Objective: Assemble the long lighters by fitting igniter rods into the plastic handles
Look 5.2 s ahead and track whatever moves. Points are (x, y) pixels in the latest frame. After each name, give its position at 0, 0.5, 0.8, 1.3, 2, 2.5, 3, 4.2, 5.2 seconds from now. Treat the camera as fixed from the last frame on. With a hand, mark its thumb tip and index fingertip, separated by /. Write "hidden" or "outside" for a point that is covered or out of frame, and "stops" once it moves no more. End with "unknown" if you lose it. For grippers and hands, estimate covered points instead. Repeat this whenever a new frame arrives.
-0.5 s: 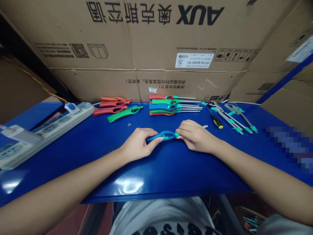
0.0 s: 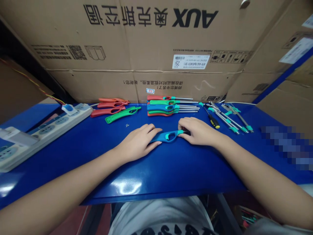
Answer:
blue long lighter with metal rod: (171, 136) (173, 136) (175, 137) (174, 145) (173, 144) (180, 142) (185, 140) stops
black and yellow screwdriver: (212, 119) (212, 115) (219, 95) (133, 123) (132, 121) (152, 108) (181, 111) (152, 139) (182, 112)
small silver screw: hidden hidden hidden hidden (123, 127) (131, 120) (157, 132) (139, 160) (159, 132)
left hand: (161, 143)/(163, 132) (154, 143)/(159, 137) (152, 144)/(162, 138) (157, 151)/(168, 143) (158, 151)/(168, 142) (163, 149)/(170, 141) (164, 138)/(162, 130) (152, 125)/(155, 121) (162, 136)/(163, 129)
right hand: (179, 134)/(182, 134) (207, 121)/(211, 117) (210, 99)/(210, 97) (140, 123)/(140, 122) (139, 123)/(138, 120) (161, 98)/(160, 104) (188, 91)/(184, 106) (157, 131)/(157, 135) (188, 93)/(185, 107)

